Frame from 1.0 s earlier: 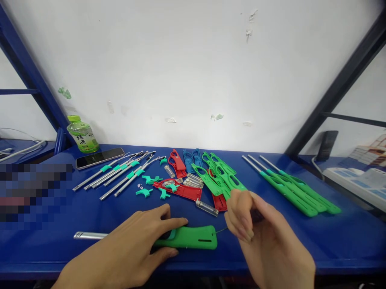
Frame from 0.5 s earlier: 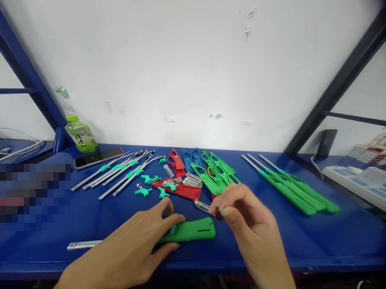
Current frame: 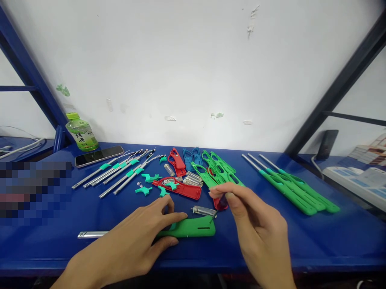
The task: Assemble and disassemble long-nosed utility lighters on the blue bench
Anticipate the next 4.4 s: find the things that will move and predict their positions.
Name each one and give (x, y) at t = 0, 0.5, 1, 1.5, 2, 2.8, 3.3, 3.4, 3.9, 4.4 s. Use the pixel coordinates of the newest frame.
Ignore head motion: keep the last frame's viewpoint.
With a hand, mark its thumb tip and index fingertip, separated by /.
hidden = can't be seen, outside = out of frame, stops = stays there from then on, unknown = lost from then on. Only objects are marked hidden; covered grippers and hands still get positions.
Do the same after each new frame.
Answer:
green long-nosed utility lighter: (180, 229) (181, 229) (187, 230) (191, 233) stops
small screwdriver with dark red handle: (222, 204) (222, 206) (222, 206) (224, 210) (225, 210) (226, 208) (225, 210) (225, 209) (226, 211) (225, 207)
left hand: (173, 237)/(189, 219) (177, 237)/(191, 218) (191, 237)/(197, 227) (193, 240)/(201, 227) (192, 241)/(199, 229) (193, 239)/(200, 228) (192, 236)/(201, 226) (192, 236)/(200, 227) (191, 235)/(200, 226) (190, 236)/(200, 223)
right hand: (227, 193)/(213, 193) (231, 195)/(215, 194) (228, 197)/(215, 196) (221, 205)/(219, 204) (227, 199)/(220, 201) (230, 199)/(222, 200) (222, 203)/(222, 200) (226, 200)/(222, 200) (231, 201)/(222, 202) (231, 201)/(221, 196)

